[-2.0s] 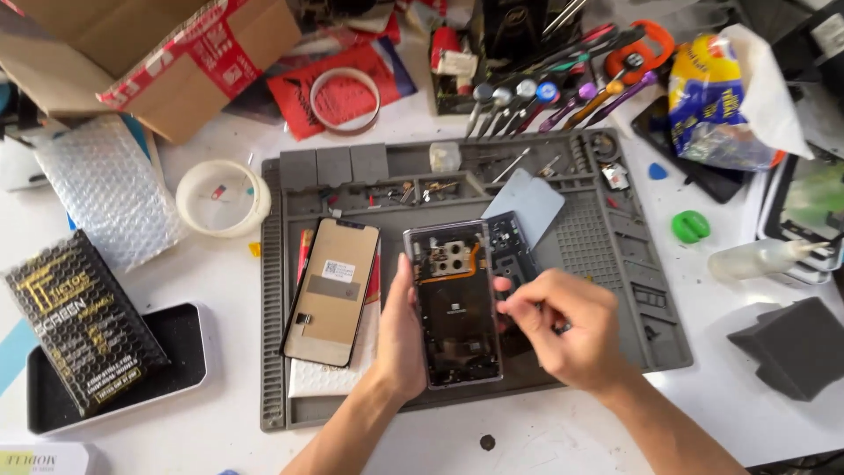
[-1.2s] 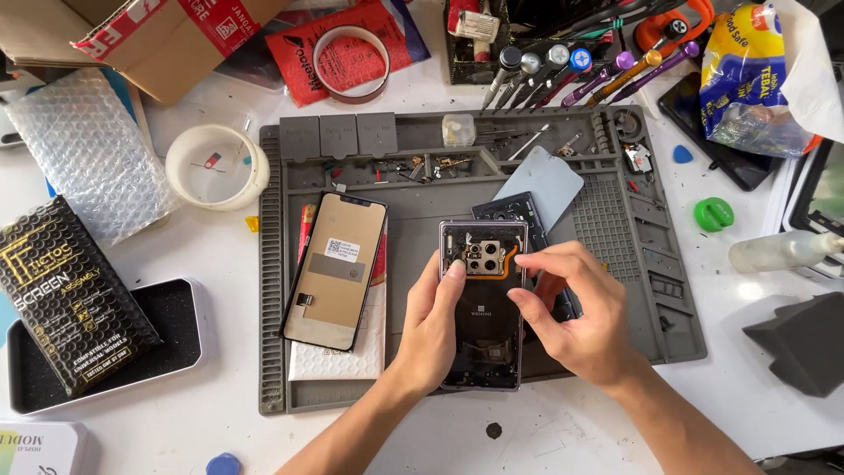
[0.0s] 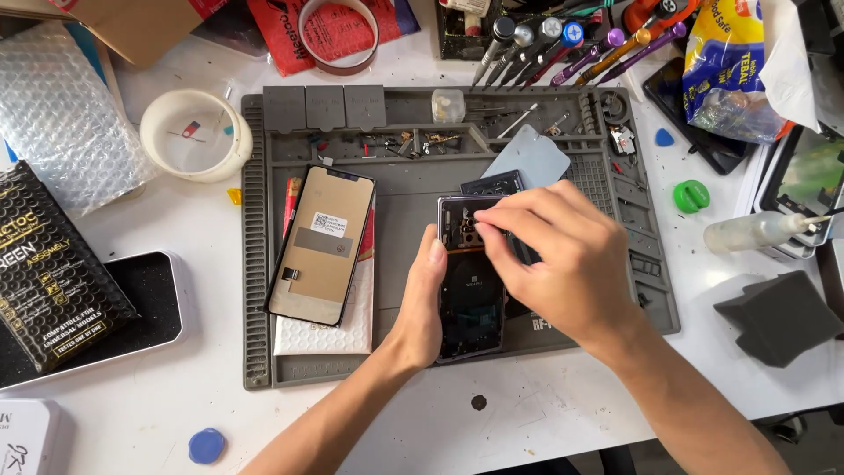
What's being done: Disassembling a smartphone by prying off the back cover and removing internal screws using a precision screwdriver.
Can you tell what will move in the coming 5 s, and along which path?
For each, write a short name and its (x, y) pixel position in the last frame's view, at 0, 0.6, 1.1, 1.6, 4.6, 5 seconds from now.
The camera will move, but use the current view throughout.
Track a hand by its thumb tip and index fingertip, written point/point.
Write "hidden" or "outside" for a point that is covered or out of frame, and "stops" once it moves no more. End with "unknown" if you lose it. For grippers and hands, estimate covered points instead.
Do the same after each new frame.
opened smartphone with exposed internals: (470, 280) (470, 286) (477, 282) (466, 286) (430, 253) (450, 265)
left hand: (452, 230)/(465, 206) (429, 241)/(476, 230) (432, 233)/(490, 230) (417, 239)/(469, 227) (402, 223)/(464, 220) (395, 238)/(458, 237)
right hand: (486, 217)/(484, 225) (481, 207)/(478, 217) (607, 141)/(580, 175) (572, 214)/(562, 217) (567, 264)/(548, 257) (580, 253)/(556, 258)

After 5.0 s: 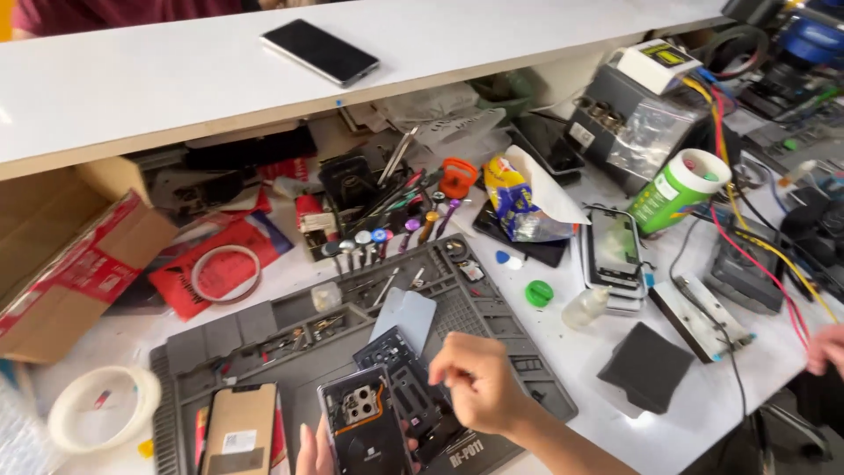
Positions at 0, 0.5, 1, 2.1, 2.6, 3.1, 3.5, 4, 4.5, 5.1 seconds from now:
opened smartphone with exposed internals: (365, 430) (364, 433) (340, 450) (358, 445) (361, 448) (356, 455) (364, 453) stops
silver precision screwdriver: hidden hidden hidden hidden hidden hidden hidden hidden (411, 209) (461, 230)
left hand: (305, 427)/(367, 399) (318, 432)/(350, 410) (279, 424)/(331, 386) (284, 427)/(369, 398) (296, 420)/(373, 396) (294, 424)/(373, 401) (290, 428)/(374, 397) (295, 427)/(376, 398) (300, 427)/(377, 399) (332, 418)/(371, 405)
right hand: (454, 379)/(433, 394) (438, 381)/(410, 403) (444, 394)/(409, 408) (452, 339)/(430, 341) outside (368, 262)/(345, 230) (465, 179)/(447, 179) (431, 218)/(422, 218) (429, 198)/(406, 198) (462, 225)/(470, 238)

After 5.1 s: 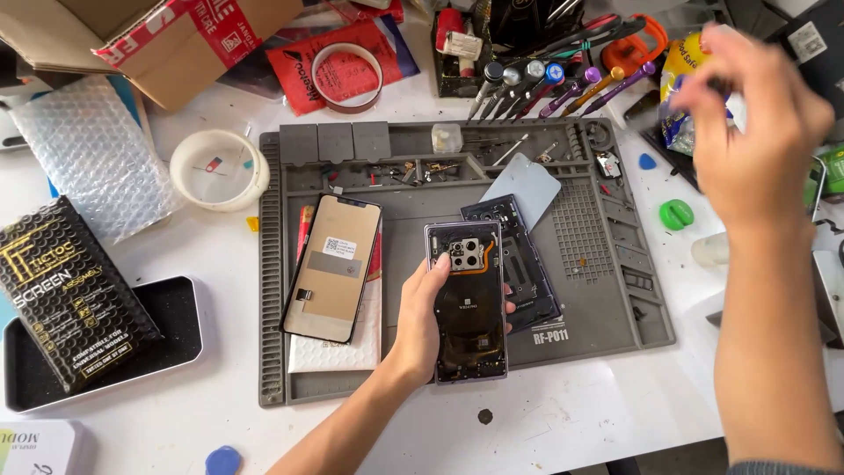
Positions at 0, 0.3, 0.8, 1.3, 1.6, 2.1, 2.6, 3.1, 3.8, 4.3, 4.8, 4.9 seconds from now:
silver precision screwdriver: (686, 95) (588, 218) (607, 212) (570, 242) (561, 247) (560, 248) (541, 255) (544, 247) (560, 242) (555, 247) stops
left hand: (449, 257)/(480, 261) (446, 260)/(490, 262) (415, 253)/(481, 262) (424, 256)/(490, 253) (420, 253)/(489, 257) (427, 254)/(493, 258) (419, 251)/(500, 278) (419, 249)/(497, 270) (416, 249)/(477, 250) (431, 253)/(472, 247) (434, 251)/(474, 251) (437, 252)/(475, 254)
right hand: (692, 88)/(691, 110) (581, 203)/(599, 188) (582, 218)/(658, 178) (553, 239)/(625, 227) (555, 244)/(615, 234) (552, 246)/(614, 237) (530, 261)/(556, 248) (521, 253)/(574, 233) (560, 229)/(571, 237) (553, 267)/(563, 238) (568, 266)/(575, 235) (551, 266)/(564, 233)

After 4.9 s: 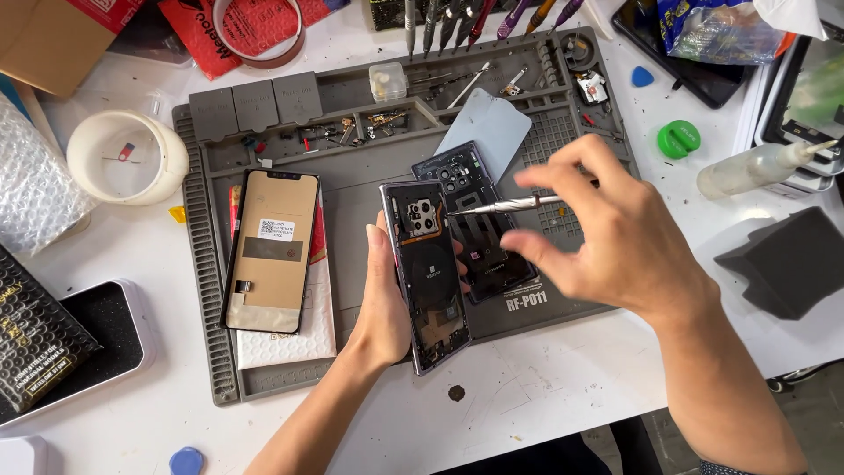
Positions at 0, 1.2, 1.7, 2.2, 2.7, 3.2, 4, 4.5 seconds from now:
silver precision screwdriver: (512, 206) (518, 210) (537, 199) (512, 210) (513, 206) (516, 186) (512, 191) (515, 182)
left hand: (373, 227)/(432, 220) (375, 230)/(432, 212) (376, 232)/(432, 216) (374, 231)/(430, 213) (375, 230)/(431, 214) (378, 231)/(433, 217) (373, 223)/(419, 171) (393, 216)/(426, 177)
right hand: (509, 230)/(526, 186) (521, 210)/(547, 207) (541, 205)/(554, 196) (515, 215)/(531, 205) (515, 212)/(527, 202) (518, 188)/(533, 185) (519, 189)/(521, 184) (512, 173)/(555, 174)

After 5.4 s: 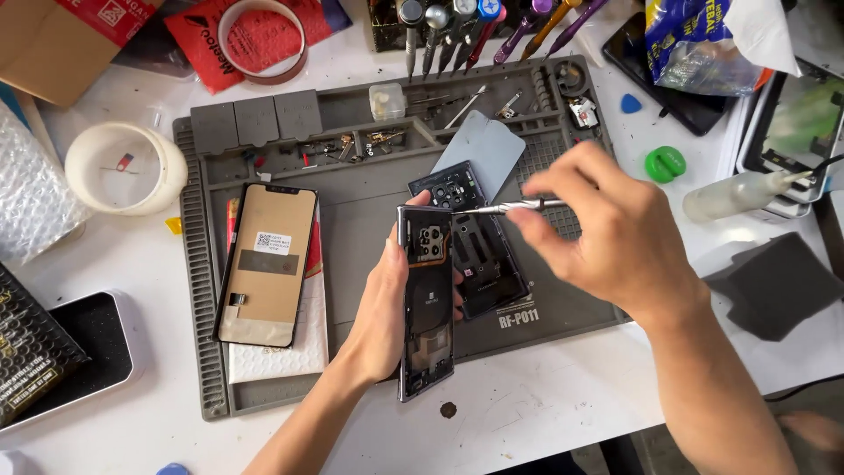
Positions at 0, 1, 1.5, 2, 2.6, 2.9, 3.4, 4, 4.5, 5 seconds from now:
silver precision screwdriver: (512, 207) (517, 248) (507, 248) (505, 247) (500, 246) (495, 246) (499, 249) (498, 240) (502, 245) (502, 245)
left hand: (395, 242)/(427, 195) (383, 243)/(413, 192) (387, 243)/(411, 191) (376, 240)/(411, 192) (371, 242)/(411, 190) (367, 243)/(411, 188) (364, 244)/(411, 189) (359, 253)/(414, 191) stops
right hand: (515, 207)/(536, 199) (520, 252)/(542, 242) (508, 252)/(527, 239) (508, 248)/(527, 238) (510, 243)/(521, 236) (562, 214)/(521, 238) (536, 252)/(503, 217) (503, 237)/(538, 233) (504, 270)/(513, 226) (504, 247)/(522, 232)

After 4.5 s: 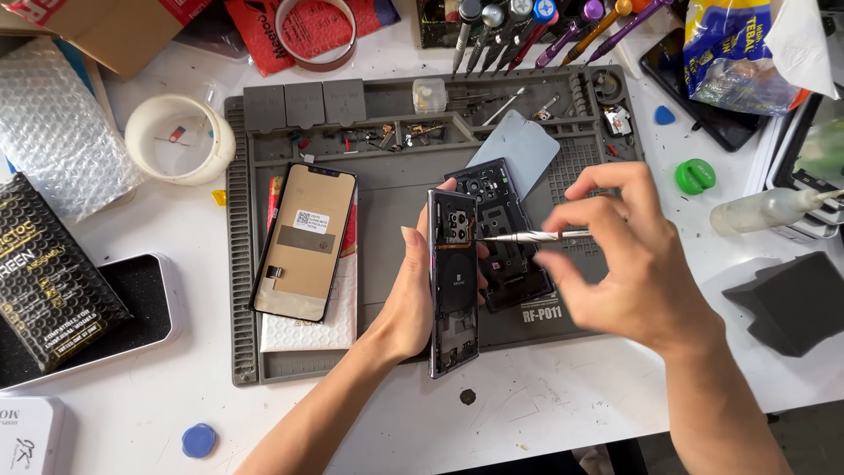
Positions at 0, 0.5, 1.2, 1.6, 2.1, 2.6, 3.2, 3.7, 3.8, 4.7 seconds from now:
silver precision screwdriver: (534, 236) (533, 237) (531, 240) (536, 239) (561, 222) (523, 243) (515, 243) (511, 243) (513, 243) (522, 239)
left hand: (404, 232)/(452, 181) (406, 232)/(452, 183) (410, 229)/(446, 182) (411, 227)/(450, 183) (412, 221)/(447, 181) (416, 218)/(451, 181) (419, 216)/(453, 180) (429, 221)/(455, 178) (429, 220)/(456, 178) (436, 217)/(456, 178)
right hand: (533, 260)/(547, 218) (536, 238)/(554, 226) (539, 252)/(555, 237) (537, 250)/(553, 231) (559, 228)/(580, 220) (524, 249)/(543, 240) (517, 246)/(533, 238) (531, 242)/(537, 242) (537, 240)/(537, 245) (552, 236)/(563, 236)

